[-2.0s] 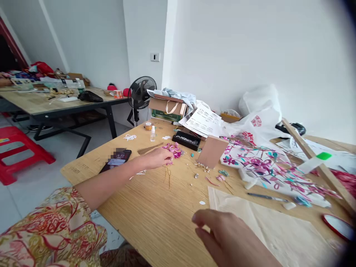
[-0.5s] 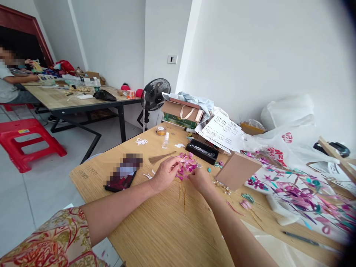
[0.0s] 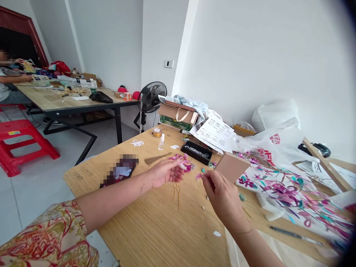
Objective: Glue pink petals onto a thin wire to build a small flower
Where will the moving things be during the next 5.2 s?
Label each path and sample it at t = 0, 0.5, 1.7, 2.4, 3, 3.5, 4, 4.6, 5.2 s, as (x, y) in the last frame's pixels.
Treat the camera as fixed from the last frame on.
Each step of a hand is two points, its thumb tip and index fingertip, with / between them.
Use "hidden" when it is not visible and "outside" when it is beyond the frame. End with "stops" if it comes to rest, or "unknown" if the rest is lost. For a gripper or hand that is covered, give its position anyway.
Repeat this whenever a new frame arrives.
pink petal piece on thin wire: (199, 177) (219, 205) (238, 254) outside outside outside outside outside outside
left hand: (180, 161)/(185, 170) (225, 211)/(223, 213) (247, 264)/(237, 266) outside outside outside outside outside outside
right hand: (202, 176)/(203, 181) (238, 204)/(233, 200) (251, 261)/(239, 261) outside outside outside outside outside outside

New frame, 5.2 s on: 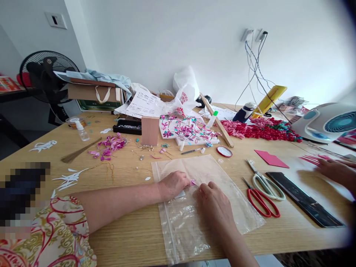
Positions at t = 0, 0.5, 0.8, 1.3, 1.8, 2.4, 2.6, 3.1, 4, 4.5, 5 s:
pink petal piece on thin wire: (193, 182) (192, 182) (192, 183) (192, 183) (192, 183) (192, 183) (192, 182) (192, 175) (191, 164) (188, 168) (173, 169)
thin metal rod: (197, 186) (195, 185) (199, 186) (199, 185) (200, 184) (212, 182) (220, 186) (197, 197) hidden hidden (210, 192)
left hand: (191, 187)/(188, 191) (190, 187)/(190, 191) (190, 187)/(188, 192) (191, 187)/(188, 189) (191, 186)/(188, 189) (189, 185)/(189, 188) (188, 182)/(188, 183) (193, 175)/(189, 176) (188, 165)/(186, 167) (181, 171)/(184, 172) (175, 168)/(174, 173)
right hand: (204, 190)/(201, 197) (202, 190)/(201, 196) (205, 190)/(203, 196) (205, 187)/(205, 195) (205, 186)/(203, 193) (219, 188)/(214, 191) (229, 192)/(223, 194) (205, 201)/(199, 202) (217, 181)/(214, 182) (191, 167)/(194, 177) (176, 169)/(176, 175)

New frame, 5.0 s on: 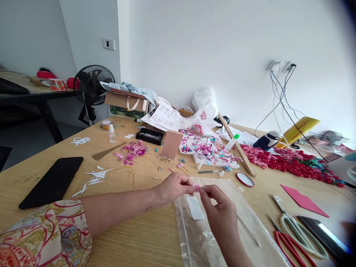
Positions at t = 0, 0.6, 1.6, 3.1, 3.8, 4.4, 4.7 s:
pink petal piece on thin wire: (197, 188) (188, 189) (171, 191) (170, 185) stops
white glue tube: (200, 164) (200, 164) hidden (187, 197) (180, 197) stops
left hand: (201, 188)/(197, 193) (194, 191)/(190, 194) (174, 192)/(173, 194) (174, 187)/(175, 189) (175, 188)/(175, 188) (174, 191)/(178, 189) (175, 191)/(178, 189)
right hand: (201, 189)/(199, 195) (190, 187)/(191, 194) (199, 161)/(200, 164) (181, 199)/(181, 191) (177, 200)/(175, 187) (176, 200)/(177, 193) (178, 200)/(178, 194)

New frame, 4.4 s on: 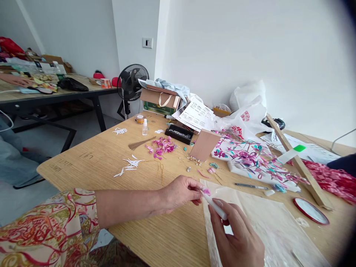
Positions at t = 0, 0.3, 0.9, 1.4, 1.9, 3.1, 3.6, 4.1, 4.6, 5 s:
pink petal piece on thin wire: (206, 192) (206, 192) (206, 196) (206, 194) (206, 195) (206, 196) (207, 196) (208, 198) stops
white glue tube: (217, 209) (219, 209) (224, 210) (223, 213) (223, 213) (227, 215) (227, 217) (230, 216) (228, 217) (226, 216)
left hand: (208, 198)/(212, 196) (210, 199)/(212, 197) (213, 200)/(212, 200) (210, 200)/(211, 199) (211, 201)/(213, 199) (211, 201)/(212, 200) (212, 201)/(211, 200) (210, 204)/(211, 201) (211, 206)/(213, 204) (212, 206)/(212, 205)
right hand: (212, 209)/(212, 202) (214, 210)/(214, 203) (220, 211)/(219, 204) (220, 214)/(219, 208) (219, 214)/(219, 207) (224, 215)/(222, 210) (223, 216)/(222, 211) (226, 217)/(226, 211) (225, 217)/(225, 211) (221, 217)/(220, 211)

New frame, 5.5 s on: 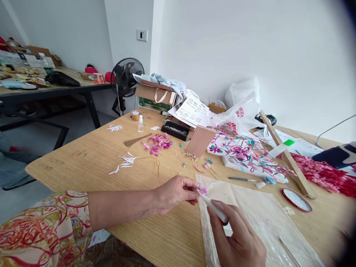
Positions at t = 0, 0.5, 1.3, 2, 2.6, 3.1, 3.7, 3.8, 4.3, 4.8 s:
white glue tube: (215, 209) (216, 208) (229, 213) (221, 212) (225, 214) (222, 212) (223, 213) (218, 212) (216, 213) (223, 212)
right hand: (212, 211)/(211, 204) (214, 210)/(212, 203) (224, 212)/(225, 206) (215, 213)/(216, 207) (220, 213)/(221, 207) (218, 213)/(219, 206) (218, 213)/(218, 206) (218, 213)/(217, 206) (213, 214)/(213, 207) (219, 213)/(219, 205)

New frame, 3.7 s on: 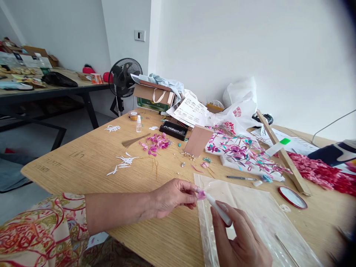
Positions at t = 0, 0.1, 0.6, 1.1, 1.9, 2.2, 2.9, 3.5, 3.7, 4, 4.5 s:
white glue tube: (220, 211) (215, 211) (213, 212) (220, 211) (219, 214) (221, 212) (224, 215) (223, 216) (223, 216) (224, 215) (222, 214)

